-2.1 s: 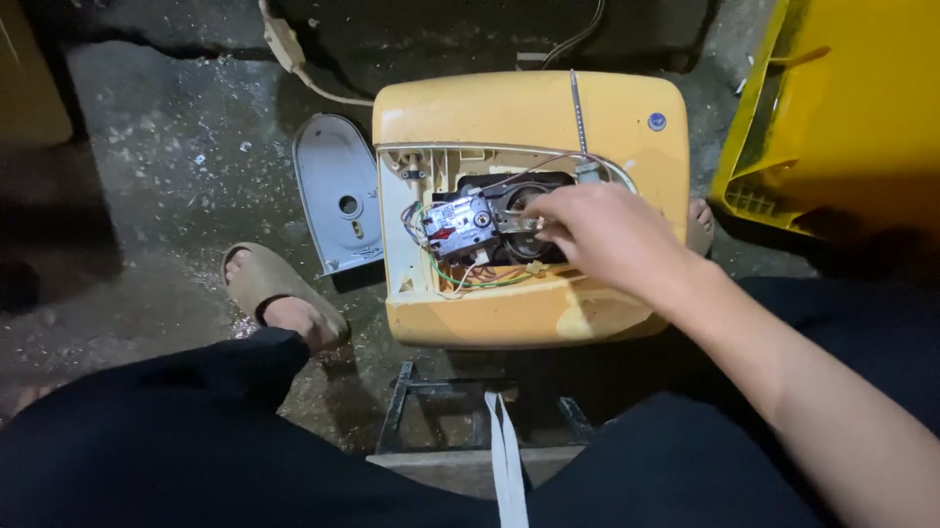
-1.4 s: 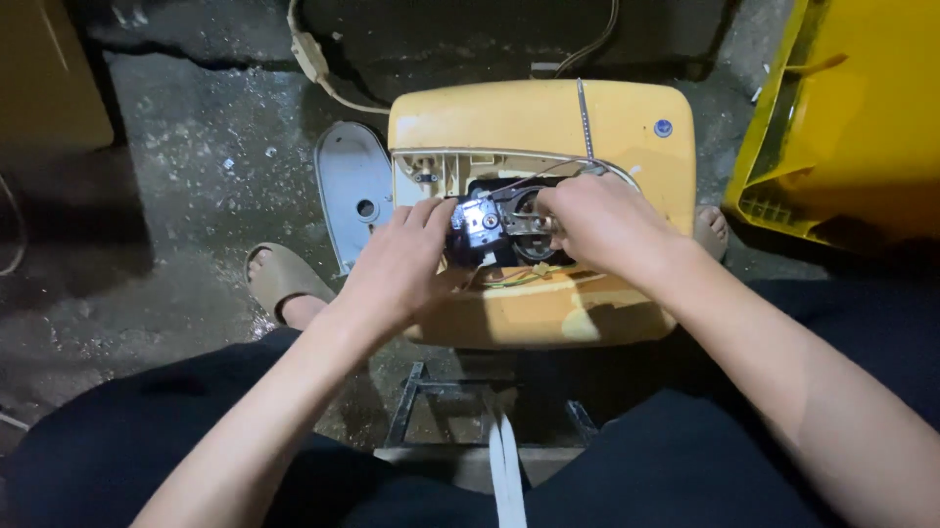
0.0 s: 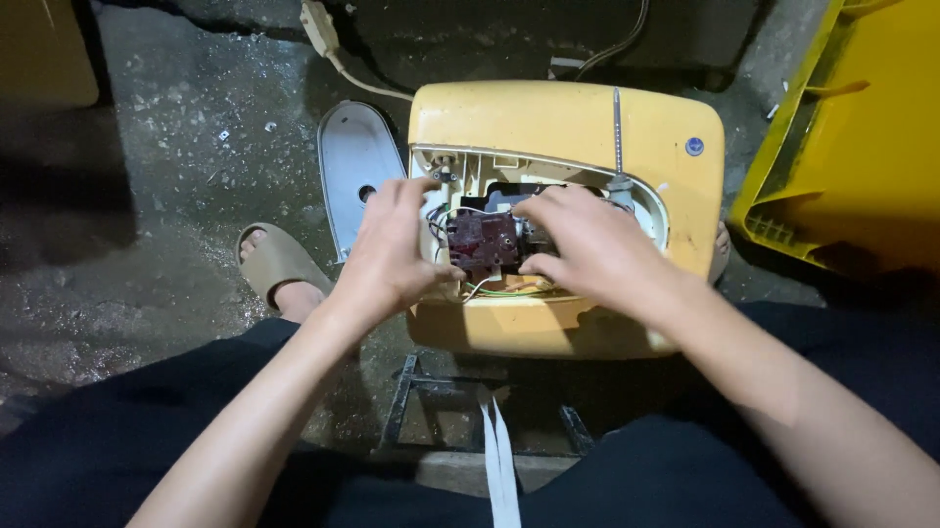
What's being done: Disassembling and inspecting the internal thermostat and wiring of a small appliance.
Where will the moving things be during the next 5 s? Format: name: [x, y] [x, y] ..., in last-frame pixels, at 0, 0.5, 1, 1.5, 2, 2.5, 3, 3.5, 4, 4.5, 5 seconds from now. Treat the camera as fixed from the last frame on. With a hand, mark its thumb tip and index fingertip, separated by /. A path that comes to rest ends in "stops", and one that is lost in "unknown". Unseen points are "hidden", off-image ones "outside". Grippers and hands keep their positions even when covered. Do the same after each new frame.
maroon thermostat switch block with wires: [483, 242] [482, 240] [489, 233] [489, 232] [479, 222] [446, 202] [440, 203] [460, 209] stops
left hand: [461, 272]/[438, 191] [462, 247]/[442, 219] [472, 231]/[453, 202] [471, 213]/[461, 208] [464, 221]/[457, 180] [422, 199]/[415, 165] [415, 188]/[403, 182] [440, 195]/[424, 193] [447, 197]/[427, 187] [453, 198]/[441, 185] [446, 194]/[432, 182]
right hand: [525, 269]/[521, 221] [521, 263]/[515, 213] [528, 252]/[521, 202] [523, 273]/[515, 184] [522, 258]/[527, 171] [614, 206]/[607, 189] [593, 192]/[603, 181] [588, 210]/[596, 193] [603, 215]/[608, 198] [612, 212]/[616, 192] [617, 211]/[616, 192]

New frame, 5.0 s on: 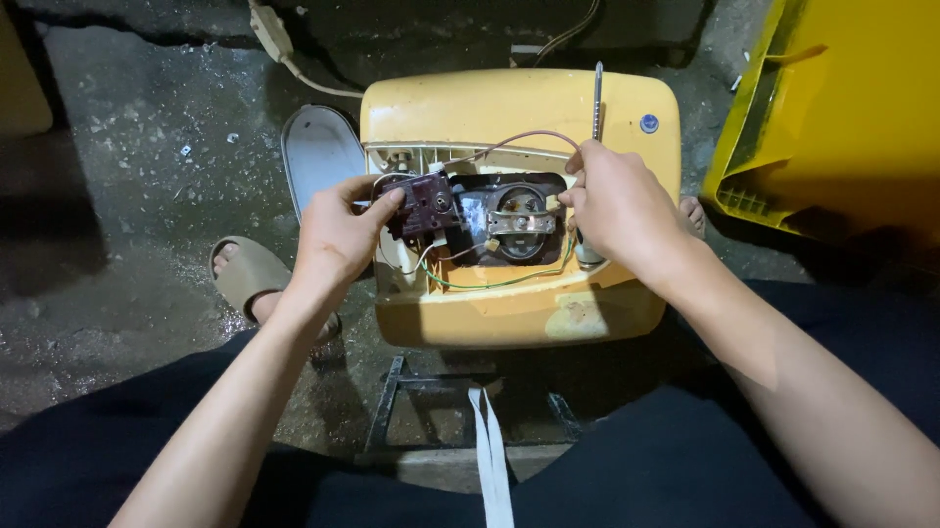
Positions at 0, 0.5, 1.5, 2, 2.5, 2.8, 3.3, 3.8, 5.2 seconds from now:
maroon thermostat switch block with wires: [420, 205] [424, 202] [446, 211] [438, 209] stops
screwdriver with grey and black handle: [596, 135] [596, 135] [596, 135] [596, 135] [596, 135] [596, 135] [596, 135] [596, 135] [599, 170]
left hand: [404, 192]/[391, 180] [436, 223]/[391, 155] [455, 251]/[463, 212] [486, 263]/[488, 263] [505, 248]/[503, 230] [506, 250]/[500, 234] [502, 262]/[495, 251] [505, 270]/[496, 252] [493, 271]/[512, 246]
right hand: [576, 195]/[575, 176] [571, 200]/[579, 167] [574, 239]/[571, 211] [550, 237]/[551, 233] [537, 220]/[531, 209] [539, 213]/[530, 195] [544, 227]/[531, 211] [545, 217]/[534, 206] [570, 169]/[592, 176]

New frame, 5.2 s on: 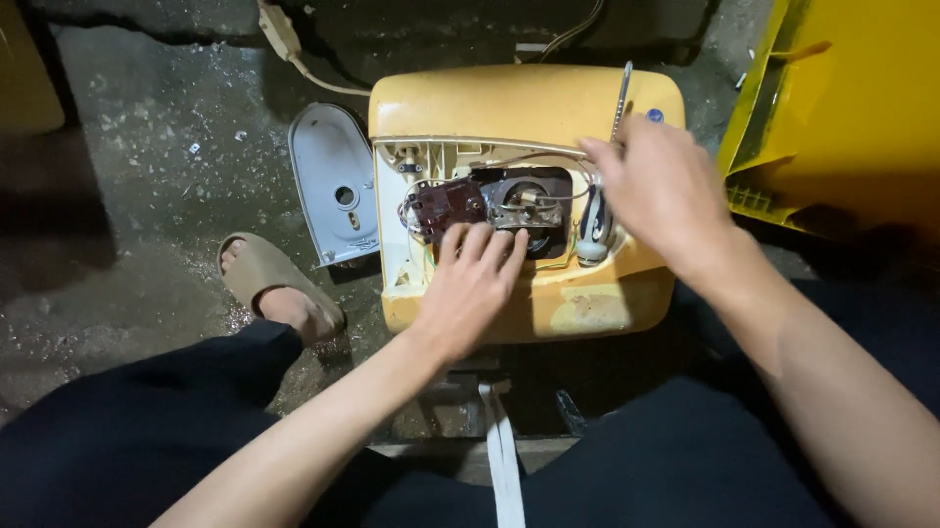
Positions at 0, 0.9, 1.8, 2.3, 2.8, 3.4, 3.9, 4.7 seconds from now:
maroon thermostat switch block with wires: [448, 207] [458, 205] [455, 212] [458, 206] [466, 214] [483, 215] [491, 216] [490, 224]
screwdriver with grey and black handle: [608, 161] [651, 146] stops
left hand: [501, 264]/[520, 239] [456, 230]/[449, 189] [459, 256]/[430, 173] [456, 243]/[440, 176] [475, 238]/[459, 184] [449, 167]/[464, 163] [463, 180]/[462, 180] [460, 179]/[458, 175]
right hand: [579, 161]/[600, 169] [633, 163]/[664, 171] [566, 137]/[615, 103] [530, 198]/[524, 187] [483, 225]/[503, 211] [497, 197]/[504, 165] [500, 185]/[499, 154] [497, 207]/[522, 154]

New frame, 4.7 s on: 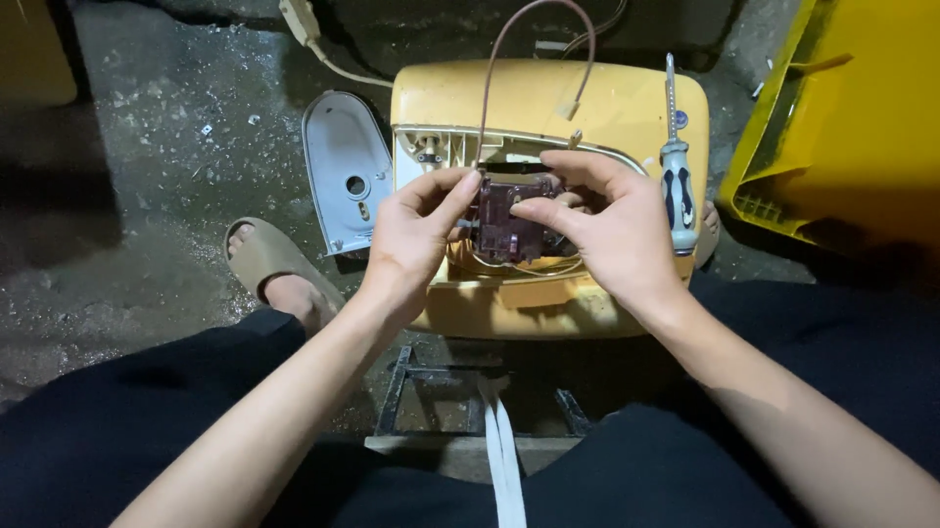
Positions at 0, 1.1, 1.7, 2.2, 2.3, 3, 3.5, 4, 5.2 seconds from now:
maroon thermostat switch block with wires: [513, 220] [504, 205] [493, 219] [497, 257] [495, 256] [483, 255] [483, 248] [479, 244] [478, 222]
left hand: [482, 174]/[479, 170] [490, 176]/[462, 152] [502, 212]/[493, 172] [513, 273]/[504, 215] [510, 272]/[501, 218] [496, 261]/[492, 216] [496, 253]/[496, 205] [493, 251]/[491, 205] [490, 227]/[488, 178]
right hand: [519, 203]/[545, 151] [542, 174]/[539, 175] [547, 201]/[546, 198] [542, 258]/[537, 265] [541, 258]/[534, 267] [529, 256]/[515, 261] [533, 247]/[519, 253] [528, 244]/[512, 245] [530, 217]/[514, 213]

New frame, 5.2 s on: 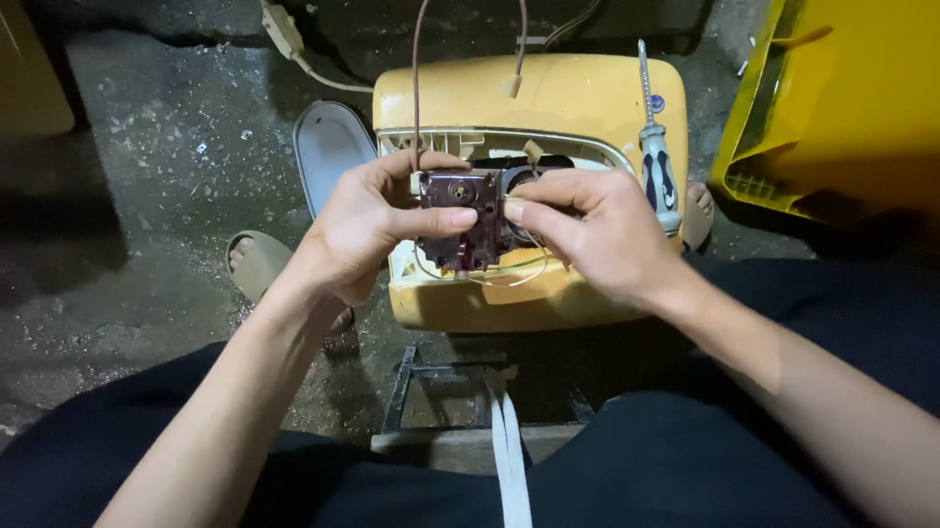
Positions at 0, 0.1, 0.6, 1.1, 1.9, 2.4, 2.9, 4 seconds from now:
maroon thermostat switch block with wires: [460, 219] [463, 233] [467, 237] [464, 226] [467, 209] [479, 227] [470, 199] [532, 94]
left hand: [470, 222]/[467, 175] [473, 236]/[474, 186] [477, 241]/[476, 189] [478, 229]/[476, 179] [478, 214]/[473, 156] [497, 243]/[493, 183] [488, 217]/[475, 142] [416, 109]/[426, 90]
right hand: [509, 211]/[494, 207] [514, 226]/[503, 234] [517, 230]/[502, 224] [514, 216]/[503, 214] [523, 201]/[512, 195] [521, 231]/[533, 241] [522, 204]/[522, 219] [593, 108]/[582, 114]

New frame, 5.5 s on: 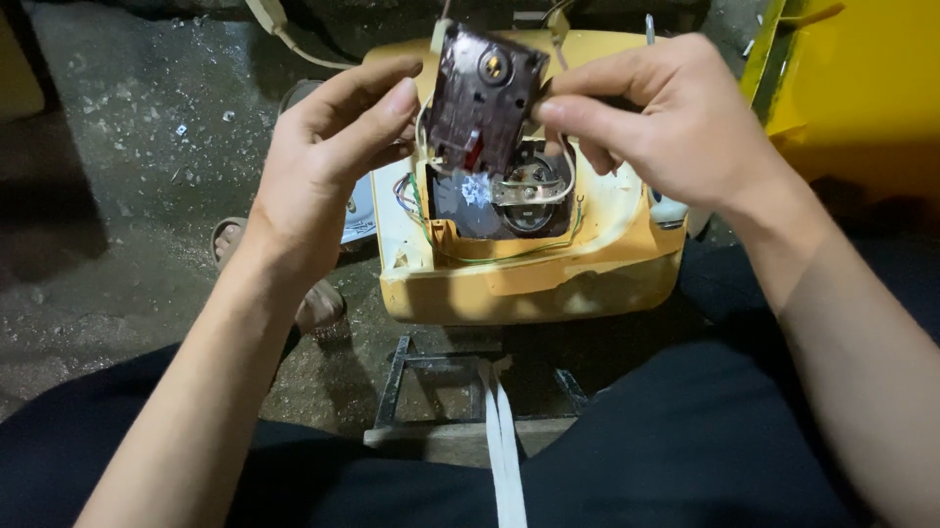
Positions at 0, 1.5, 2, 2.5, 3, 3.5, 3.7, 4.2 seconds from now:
maroon thermostat switch block with wires: [483, 103] [453, 131] [470, 192] [463, 197] [463, 196] [442, 186] stops
left hand: [409, 103]/[427, 67] [433, 111]/[430, 53] [474, 242]/[462, 146] [439, 223]/[461, 157] [441, 211]/[472, 157] [469, 229]/[487, 211] [480, 251]/[485, 242] [485, 243]/[494, 241]
right hand: [544, 110]/[536, 119] [499, 164]/[498, 161] [481, 229]/[483, 221] [523, 249]/[523, 244] [517, 239]/[523, 224] [512, 243]/[520, 228] [517, 248]/[534, 232] [544, 237]/[548, 226]

